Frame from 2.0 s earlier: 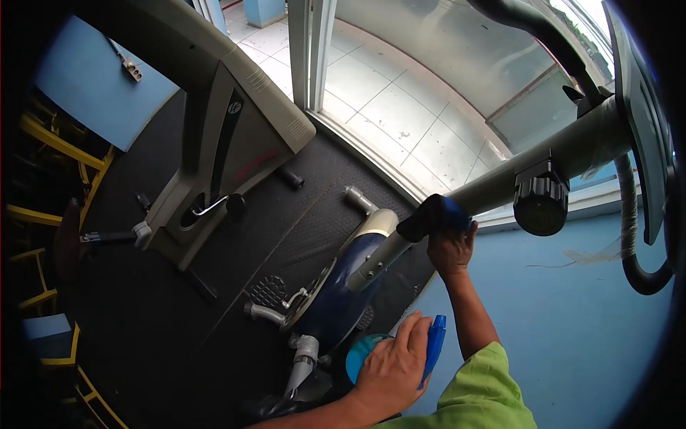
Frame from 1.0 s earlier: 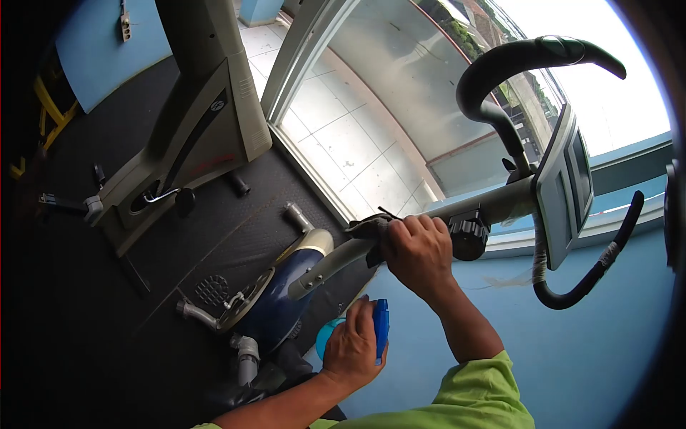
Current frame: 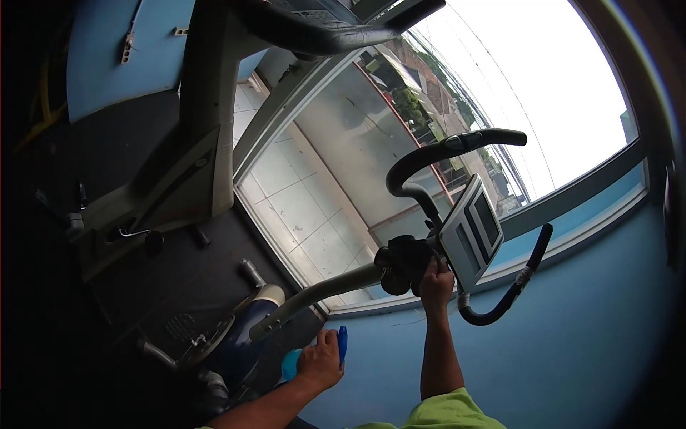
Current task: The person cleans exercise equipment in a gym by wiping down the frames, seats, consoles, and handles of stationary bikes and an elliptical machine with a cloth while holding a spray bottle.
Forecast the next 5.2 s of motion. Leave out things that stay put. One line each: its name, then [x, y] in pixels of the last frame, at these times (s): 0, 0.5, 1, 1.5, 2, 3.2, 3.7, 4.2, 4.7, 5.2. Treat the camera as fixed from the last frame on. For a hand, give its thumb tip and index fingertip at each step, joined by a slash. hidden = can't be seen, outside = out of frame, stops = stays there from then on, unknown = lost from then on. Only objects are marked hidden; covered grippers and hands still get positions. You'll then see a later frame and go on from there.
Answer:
blue spray bottle: [311, 358] [307, 361] [308, 361] [309, 356] [319, 353] [336, 338] [398, 355] [423, 362] [428, 357] [437, 355]
blue and gray cloth: [408, 255] [416, 205] [358, 206] [393, 175] [446, 163] [502, 134] [562, 230] [537, 259] [516, 288] [506, 299]
left hand: [341, 362]/[331, 333] [339, 361]/[327, 336] [340, 363]/[330, 339] [338, 361]/[325, 339] [339, 359]/[326, 332] [342, 350]/[336, 324] [405, 349]/[407, 323] [429, 352]/[432, 329] [434, 350]/[435, 328] [441, 348]/[445, 329]
right hand: [429, 260]/[424, 257] [429, 203]/[423, 196] [414, 177]/[399, 175] [401, 193]/[410, 177] [424, 152]/[432, 147] [522, 125]/[519, 130] [558, 224]/[557, 230] [535, 246]/[535, 247] [522, 281]/[511, 281] [499, 293]/[501, 295]

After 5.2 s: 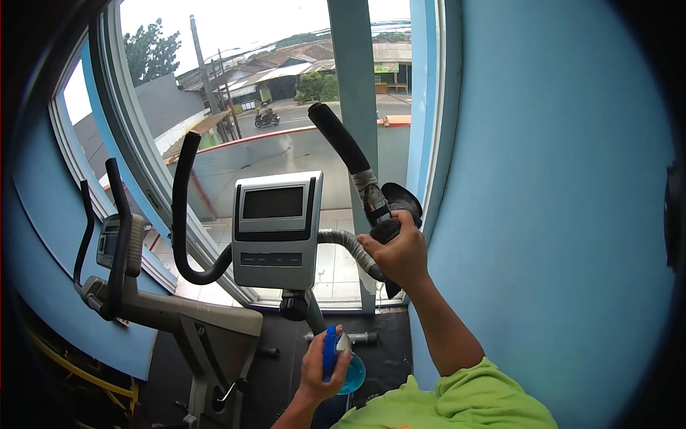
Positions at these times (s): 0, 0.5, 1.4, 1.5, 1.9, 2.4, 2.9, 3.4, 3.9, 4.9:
blue spray bottle: [341, 363] [321, 380] [306, 396] [304, 401] [312, 401] [314, 399] [321, 399] [304, 397] [306, 423] [261, 329]
blue and gray cloth: [394, 220] [397, 254] [370, 241] [367, 229] [374, 248] [380, 269] [346, 250] [357, 333] [288, 297] [323, 210]
left hand: [344, 352]/[334, 331] [322, 370]/[309, 353] [304, 387]/[292, 370] [303, 391]/[291, 374] [309, 390]/[296, 374] [311, 387]/[297, 373] [316, 389]/[304, 377] [301, 388]/[288, 373] [298, 413]/[286, 401] [261, 317]/[261, 290]
right hand: [362, 238]/[388, 221] [363, 261]/[376, 259] [358, 264]/[361, 245] [352, 250]/[357, 233] [310, 268]/[306, 244] [390, 255]/[380, 255] [358, 227]/[346, 233] [376, 315]/[367, 308] [300, 297]/[298, 275] [325, 202]/[329, 190]

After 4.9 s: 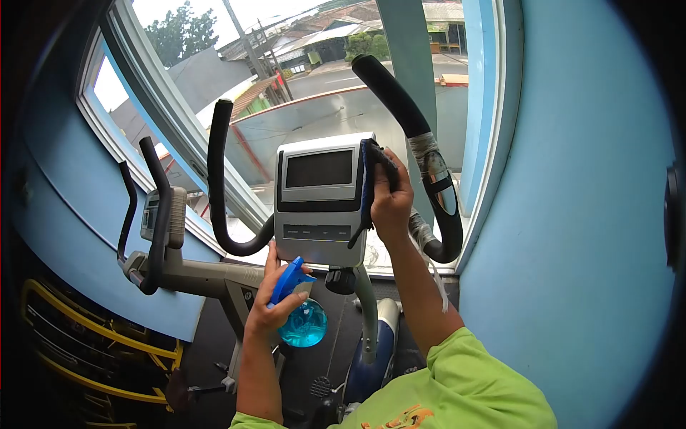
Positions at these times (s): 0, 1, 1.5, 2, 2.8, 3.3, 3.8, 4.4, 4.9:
blue spray bottle: [299, 309] [308, 316] [317, 321] [322, 322] [280, 325] [299, 366] outside outside outside
blue and gray cloth: [374, 177] [320, 148] [269, 238] [264, 221] [391, 298] [339, 273] [351, 312] outside outside
left hand: [300, 296]/[302, 267] [318, 301]/[318, 274] [326, 305]/[322, 277] [324, 307]/[320, 279] [289, 313]/[289, 289] [308, 364]/[311, 338] outside/[285, 425] outside unknown
right hand: [377, 168]/[382, 154] [304, 159]/[311, 140] [286, 260]/[261, 241] [267, 241]/[262, 224] [384, 304]/[376, 298] [346, 278]/[343, 264] [360, 321]/[362, 312] outside outside

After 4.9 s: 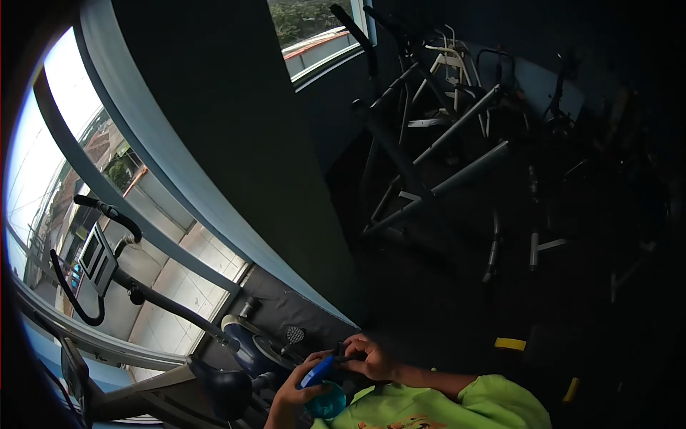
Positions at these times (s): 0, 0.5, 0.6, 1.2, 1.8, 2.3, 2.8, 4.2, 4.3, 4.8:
blue spray bottle: [323, 390] [433, 365] [428, 355] [461, 179] [409, 175] [392, 167] [385, 175] [381, 182] stops
blue and gray cloth: [345, 352] [450, 350] [449, 331] [493, 202] [443, 153] [373, 103] [380, 124] [396, 104] [400, 98] [391, 149]
left hand: [325, 391]/[334, 365] [444, 365]/[453, 336] [441, 355]/[448, 326] [473, 178]/[481, 154] [410, 160]/[404, 157] [394, 158]/[385, 154] [386, 165]/[378, 159] [382, 173]/[375, 168] stops
right hand: [341, 367]/[344, 359] [455, 355]/[447, 333] [459, 336]/[453, 317] [487, 165]/[475, 173] [449, 145]/[434, 146] [371, 132]/[374, 107] [373, 150]/[375, 130] [395, 94]/[386, 77] [402, 90]/[386, 73] [391, 133]/[391, 118]

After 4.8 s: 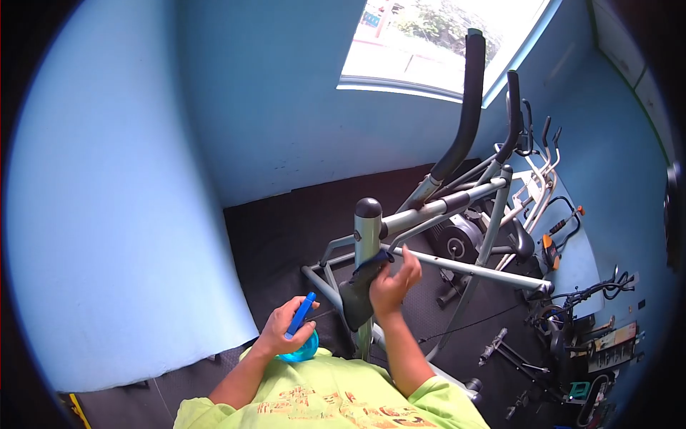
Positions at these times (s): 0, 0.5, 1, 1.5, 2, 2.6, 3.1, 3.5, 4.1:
blue spray bottle: [299, 336] [299, 340] [294, 360] [320, 397] [334, 406] [337, 395] [350, 386] [367, 399] [360, 397]
blue and gray cloth: [362, 287] [356, 250] [369, 334] [359, 367] [350, 352] [375, 350] [382, 358] [371, 390] [365, 399]
left hand: [311, 326]/[314, 306] [312, 333]/[315, 313] [306, 358]/[315, 339] [325, 395]/[336, 377] [336, 402]/[347, 387] [331, 391]/[358, 383] [347, 386]/[360, 379] [364, 401]/[371, 391] [359, 399]/[361, 389]
right hand: [384, 265]/[403, 249] [348, 242]/[396, 230] [352, 341]/[377, 332] [357, 364]/[362, 359] [348, 354]/[369, 347] [361, 360]/[379, 361] [373, 367]/[378, 367] [369, 387]/[368, 389] [366, 390]/[360, 398]

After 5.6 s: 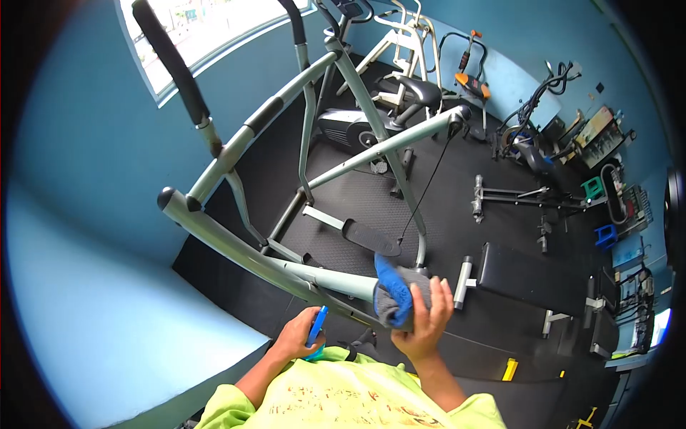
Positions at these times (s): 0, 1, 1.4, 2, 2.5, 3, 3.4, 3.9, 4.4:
blue spray bottle: [315, 337] [259, 346] [261, 354] [279, 348] [266, 355] [250, 367] [261, 357] [348, 364] [441, 373]
blue and gray cloth: [397, 294] [326, 281] [334, 285] [399, 290] [314, 275] [287, 263] [296, 299] [393, 354] [459, 386]
left hand: [322, 336]/[322, 312] [266, 340]/[259, 317] [266, 352]/[256, 332] [285, 345]/[277, 323] [272, 352]/[261, 331] [254, 362]/[242, 345] [267, 355]/[258, 336] [353, 364]/[362, 346] [444, 372]/[452, 355]
right hand: [397, 315]/[418, 287] [340, 291]/[340, 264] [348, 295]/[341, 277] [396, 301]/[415, 280] [324, 281]/[324, 269] [290, 268]/[288, 256] [308, 304]/[296, 289] [399, 366]/[399, 352] [462, 390]/[464, 382]

